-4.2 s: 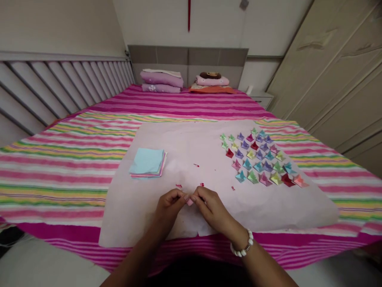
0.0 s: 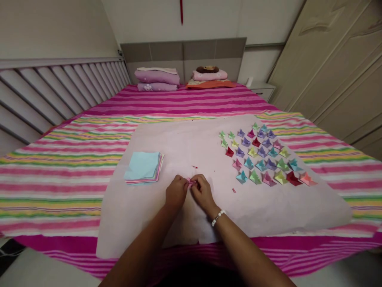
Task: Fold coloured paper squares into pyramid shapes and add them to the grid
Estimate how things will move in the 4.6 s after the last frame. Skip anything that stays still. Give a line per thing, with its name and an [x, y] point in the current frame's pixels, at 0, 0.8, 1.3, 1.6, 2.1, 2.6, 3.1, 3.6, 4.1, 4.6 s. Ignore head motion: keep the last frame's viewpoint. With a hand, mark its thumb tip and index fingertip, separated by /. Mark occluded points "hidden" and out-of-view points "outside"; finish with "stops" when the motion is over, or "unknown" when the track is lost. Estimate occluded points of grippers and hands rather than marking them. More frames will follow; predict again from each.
pink folded paper pyramid: [191, 183] [187, 182] [187, 182] [189, 181] [224, 150] [253, 120] [247, 125] stops
left hand: [186, 182]/[188, 184] [186, 182]/[188, 183] [188, 181]/[188, 184] [190, 180]/[191, 179] [189, 168]/[186, 161] [187, 174]/[184, 165] [187, 178]/[185, 166] [190, 172]/[187, 163] [171, 174]/[174, 167] [156, 174]/[149, 165]
right hand: [194, 185]/[191, 184] [194, 187]/[187, 182] [193, 186]/[191, 185] [195, 184]/[192, 184] [233, 156]/[227, 156] [254, 122]/[255, 121] [247, 125]/[249, 123] [228, 129]/[227, 128] [191, 172]/[188, 169] [192, 172]/[189, 171]

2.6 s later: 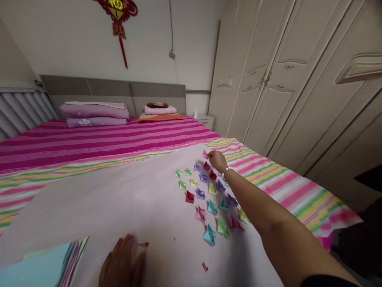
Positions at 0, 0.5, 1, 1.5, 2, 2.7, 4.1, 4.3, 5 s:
pink folded paper pyramid: [205, 155] [202, 159] [202, 162] stops
light blue paper square: [33, 269] [33, 269] [33, 269] [33, 269] [33, 269] [32, 279] outside outside outside
left hand: [138, 256]/[133, 238] [139, 263]/[134, 241] [141, 256]/[135, 239] outside/[99, 274] outside outside outside outside outside
right hand: [207, 156]/[207, 154] [202, 158]/[203, 155] [184, 170]/[182, 168] [136, 268]/[132, 261] [141, 262]/[137, 258] [140, 264]/[137, 258] outside outside outside

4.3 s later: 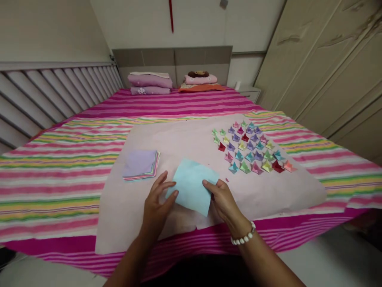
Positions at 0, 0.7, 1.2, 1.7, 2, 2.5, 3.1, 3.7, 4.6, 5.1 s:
light blue paper square: [193, 186] [185, 186] [186, 191] [191, 210] [189, 192] [179, 184] [183, 180] [188, 186] [193, 195] [191, 196]
left hand: [176, 192]/[175, 185] [178, 198]/[176, 182] [178, 194]/[178, 193] [187, 204]/[191, 200] [185, 188]/[185, 189] [178, 182]/[180, 178] [181, 186]/[184, 181] [187, 191]/[188, 189] [186, 195]/[185, 190] [183, 193]/[183, 197]
right hand: [203, 181]/[202, 178] [203, 187]/[207, 165] [199, 191]/[199, 192] [196, 187]/[199, 190] [199, 183]/[194, 177] [198, 198]/[185, 189] [194, 190]/[195, 192] [189, 189]/[190, 187] [189, 189]/[191, 184] [183, 196]/[188, 194]

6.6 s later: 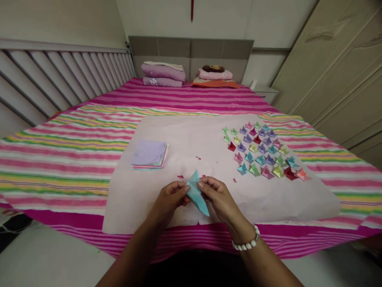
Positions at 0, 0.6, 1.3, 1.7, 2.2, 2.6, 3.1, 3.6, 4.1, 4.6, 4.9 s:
light blue paper square: [196, 192] [196, 189] [194, 192] [196, 190] [194, 181] [196, 186] [195, 186] [196, 185] [193, 188] stops
left hand: [192, 186]/[190, 191] [195, 184]/[190, 177] [188, 195]/[195, 183] [189, 187]/[192, 182] [190, 183]/[188, 185] [194, 185]/[192, 186] [191, 190]/[189, 185] [192, 186]/[193, 189] [189, 184]/[193, 190] [194, 194]/[192, 184] [192, 193]/[192, 187]
right hand: [197, 183]/[196, 185] [194, 188]/[193, 182] [200, 194]/[190, 184] [199, 187]/[196, 183] [199, 190]/[197, 177] [192, 191]/[196, 194] [197, 190]/[199, 188] [198, 189]/[200, 173] [198, 194]/[195, 184] [195, 192]/[194, 186] [195, 192]/[195, 183]

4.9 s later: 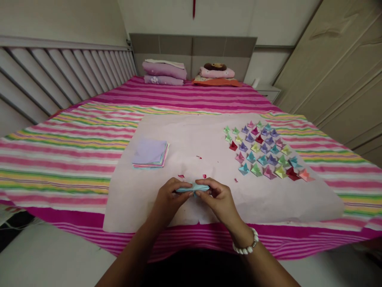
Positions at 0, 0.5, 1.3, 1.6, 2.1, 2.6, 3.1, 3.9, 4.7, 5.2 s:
light blue paper square: [193, 188] [191, 183] [196, 194] [197, 190] [191, 187] [192, 187] [191, 187] [192, 190] [200, 187] [201, 187]
left hand: [193, 192]/[193, 186] [193, 188]/[194, 186] [191, 193]/[185, 192] [190, 188]/[188, 182] [191, 192]/[195, 194] [189, 189]/[194, 187] [192, 190]/[194, 180] [187, 189]/[192, 186] [196, 191]/[190, 182] [198, 190]/[191, 189]
right hand: [195, 192]/[195, 182] [198, 187]/[199, 190] [198, 187]/[198, 193] [195, 191]/[196, 189] [193, 191]/[191, 190] [196, 191]/[188, 186] [197, 191]/[190, 183] [200, 192]/[195, 190] [203, 184]/[202, 176] [199, 184]/[199, 177]

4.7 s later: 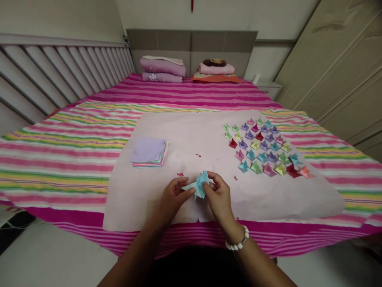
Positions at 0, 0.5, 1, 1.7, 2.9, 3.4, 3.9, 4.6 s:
light blue paper square: [199, 185] [200, 185] [196, 185] [196, 188] [187, 187] [189, 189] [186, 188] [187, 191]
left hand: [195, 189]/[189, 180] [198, 188]/[191, 187] [195, 188]/[197, 189] [195, 191]/[191, 180] [191, 188]/[191, 182] [192, 189]/[191, 185] [190, 187]/[189, 183] [191, 192]/[191, 187]
right hand: [202, 182]/[202, 174] [199, 182]/[199, 175] [199, 186]/[194, 178] [199, 188]/[195, 177] [199, 194]/[188, 180] [199, 191]/[189, 180] [196, 192]/[189, 179] [195, 199]/[191, 182]

